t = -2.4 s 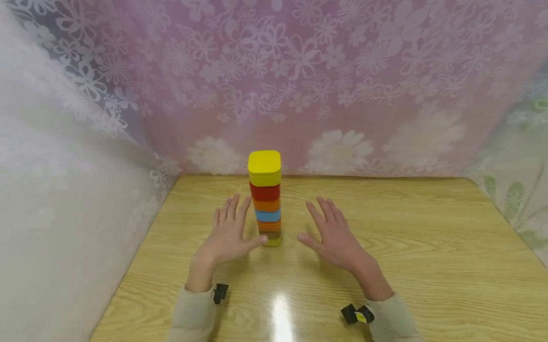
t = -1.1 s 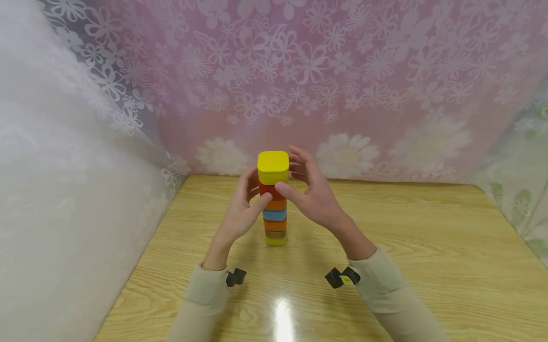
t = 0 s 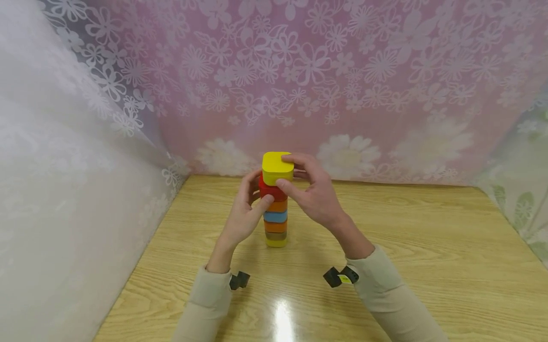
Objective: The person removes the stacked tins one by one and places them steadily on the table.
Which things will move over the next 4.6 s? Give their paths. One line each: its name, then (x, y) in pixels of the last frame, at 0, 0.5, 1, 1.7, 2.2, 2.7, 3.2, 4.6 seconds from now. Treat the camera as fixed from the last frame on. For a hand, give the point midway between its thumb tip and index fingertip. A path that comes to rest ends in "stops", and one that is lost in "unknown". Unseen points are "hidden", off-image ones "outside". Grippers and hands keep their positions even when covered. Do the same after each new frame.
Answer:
yellow square tin: (277, 168) (289, 169) (302, 170) (303, 190) (301, 200) (300, 208) (300, 211) (304, 212)
right hand: (286, 171) (298, 172) (311, 175) (311, 194) (309, 203) (308, 211) (306, 215) (310, 215)

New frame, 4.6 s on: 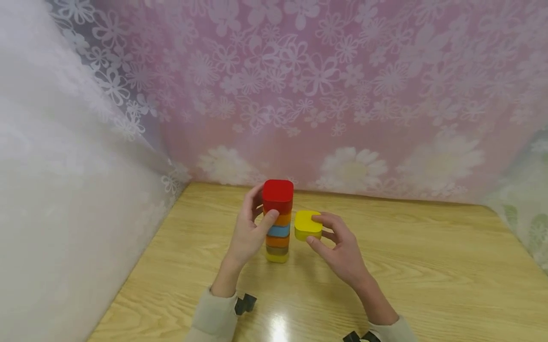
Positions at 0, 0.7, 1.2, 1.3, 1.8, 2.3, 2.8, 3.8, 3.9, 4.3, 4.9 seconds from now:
yellow square tin: (308, 225) (310, 226) (310, 228) (308, 230) (307, 233) (306, 236) (305, 240) (302, 246) stops
right hand: (315, 228) (317, 229) (317, 232) (316, 234) (315, 238) (313, 242) (312, 246) (309, 250) stops

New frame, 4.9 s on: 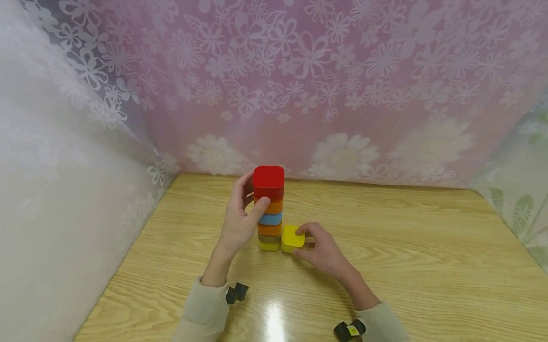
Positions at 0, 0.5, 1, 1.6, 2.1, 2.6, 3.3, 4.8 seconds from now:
right hand: (301, 242) (301, 242) (300, 242) (299, 242) (299, 244) (299, 243) (301, 235) (297, 211)

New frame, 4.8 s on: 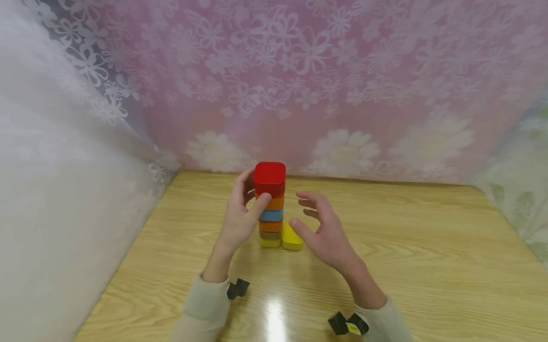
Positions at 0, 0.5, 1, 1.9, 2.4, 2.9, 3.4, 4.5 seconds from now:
red square tin: (270, 179) (270, 179) (270, 179) (274, 178) (287, 179) (298, 187) (302, 195) (298, 202)
right hand: (298, 207) (291, 179) (282, 180) (283, 181) (296, 185) (308, 194) (312, 202) (305, 205)

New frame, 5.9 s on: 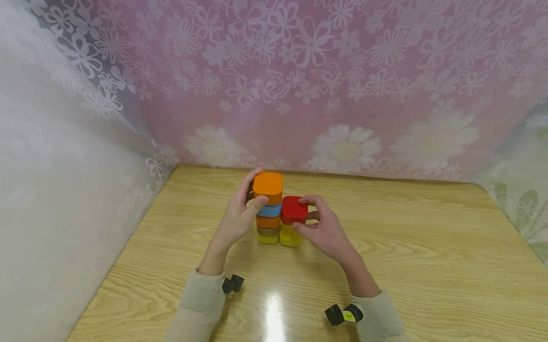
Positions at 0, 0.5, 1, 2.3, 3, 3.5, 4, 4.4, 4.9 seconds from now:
red square tin: (295, 210) (292, 212) (291, 217) (320, 231) (315, 234) (314, 234) (314, 235) (304, 243) (304, 243)
right hand: (301, 213) (300, 215) (300, 216) (323, 230) (319, 234) (318, 234) (318, 235) (318, 232) (314, 214)

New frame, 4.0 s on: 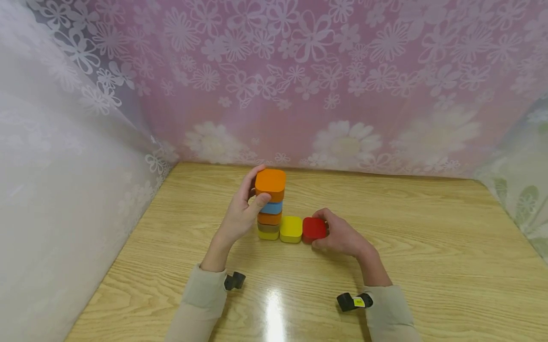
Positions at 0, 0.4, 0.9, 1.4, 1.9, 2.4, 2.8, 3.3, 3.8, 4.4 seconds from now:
red square tin: (314, 230) (304, 239) stops
orange square tin: (271, 185) (271, 185) (271, 185) (271, 185) (271, 185) (271, 185) (267, 186) (268, 185) (274, 186) (287, 190)
left hand: (272, 180) (272, 180) (271, 180) (272, 180) (273, 181) (270, 181) (271, 181) (277, 189) (278, 191) (278, 194)
right hand: (318, 231) (318, 229) (314, 210) (297, 196) (284, 194) (277, 190) (277, 190) (276, 190) (282, 194) (295, 197)

